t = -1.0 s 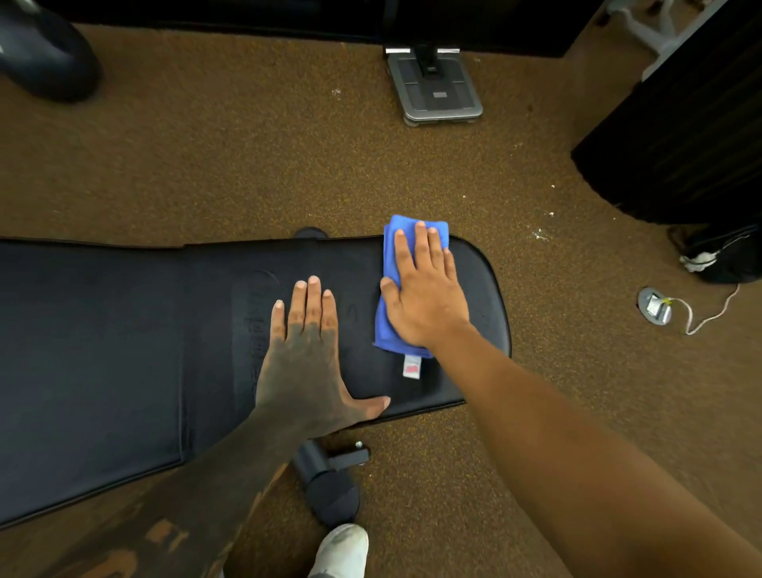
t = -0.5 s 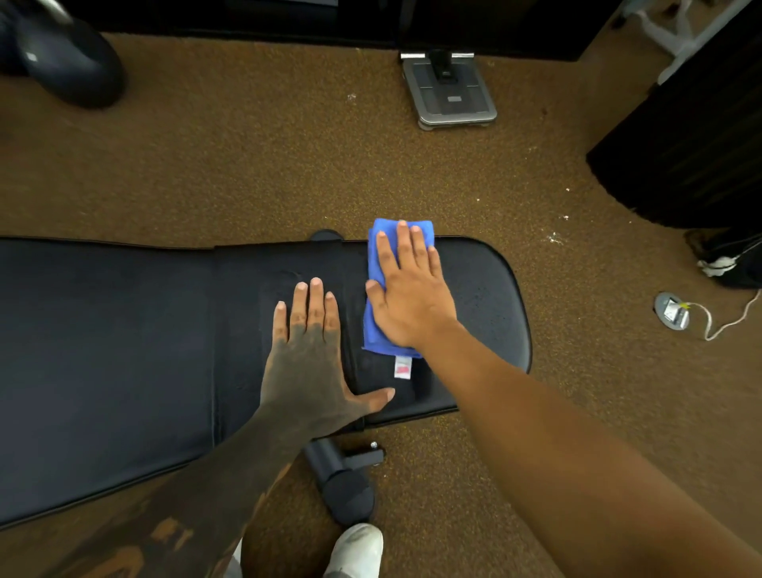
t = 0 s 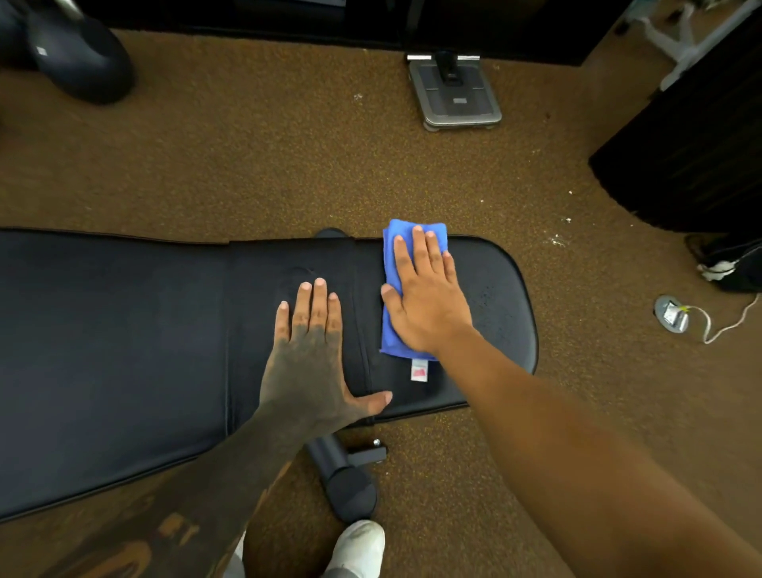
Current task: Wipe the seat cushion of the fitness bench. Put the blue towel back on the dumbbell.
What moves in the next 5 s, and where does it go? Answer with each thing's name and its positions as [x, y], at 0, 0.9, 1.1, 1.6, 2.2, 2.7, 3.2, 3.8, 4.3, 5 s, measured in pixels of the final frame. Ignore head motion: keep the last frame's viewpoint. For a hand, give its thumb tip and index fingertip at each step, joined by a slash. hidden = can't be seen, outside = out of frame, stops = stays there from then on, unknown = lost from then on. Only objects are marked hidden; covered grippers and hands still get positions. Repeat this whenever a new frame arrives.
folded blue towel: [413, 288] [463, 314] [468, 343] [495, 341] [471, 276] [463, 300] [467, 300] [417, 257] [131, 232] outside
left hand: [391, 394]/[328, 292] [447, 417]/[400, 295] [446, 416]/[400, 297] [446, 419]/[398, 299] [448, 415]/[401, 295] [452, 282]/[420, 245] [451, 261]/[442, 239] [381, 223]/[382, 223] outside/[31, 224] outside
right hand: [389, 285]/[403, 239] [438, 313]/[456, 266] [446, 345]/[460, 293] [472, 338]/[491, 290] [449, 265]/[474, 227] [472, 291]/[487, 272] [496, 300]/[504, 302] [439, 251]/[469, 252] [167, 157]/[189, 147] outside

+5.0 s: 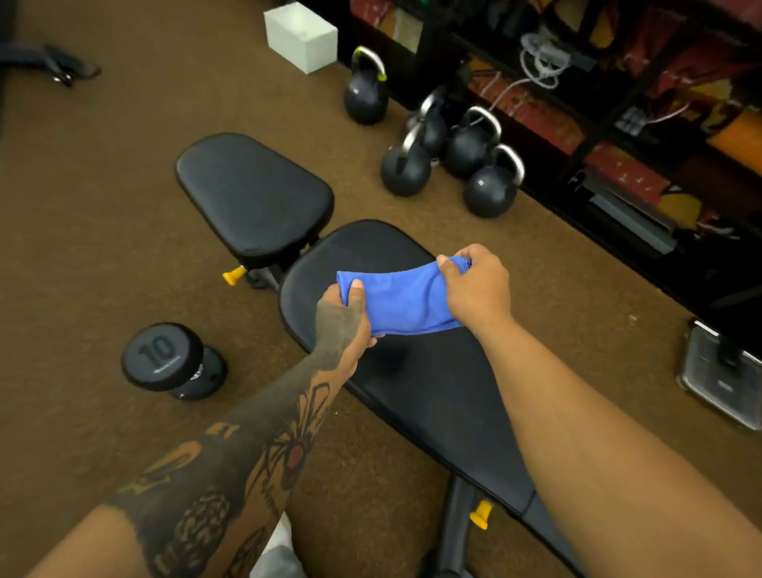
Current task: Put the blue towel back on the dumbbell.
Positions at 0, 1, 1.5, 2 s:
folded blue towel: [402, 299] [144, 299] [148, 348] [153, 356]
left hand: [354, 279]/[358, 285] [77, 308]/[93, 317] [92, 366]/[102, 372] [106, 372]/[111, 381]
right hand: [447, 254]/[454, 267] [163, 247]/[181, 254] [161, 306]/[175, 308] [163, 316]/[178, 316]

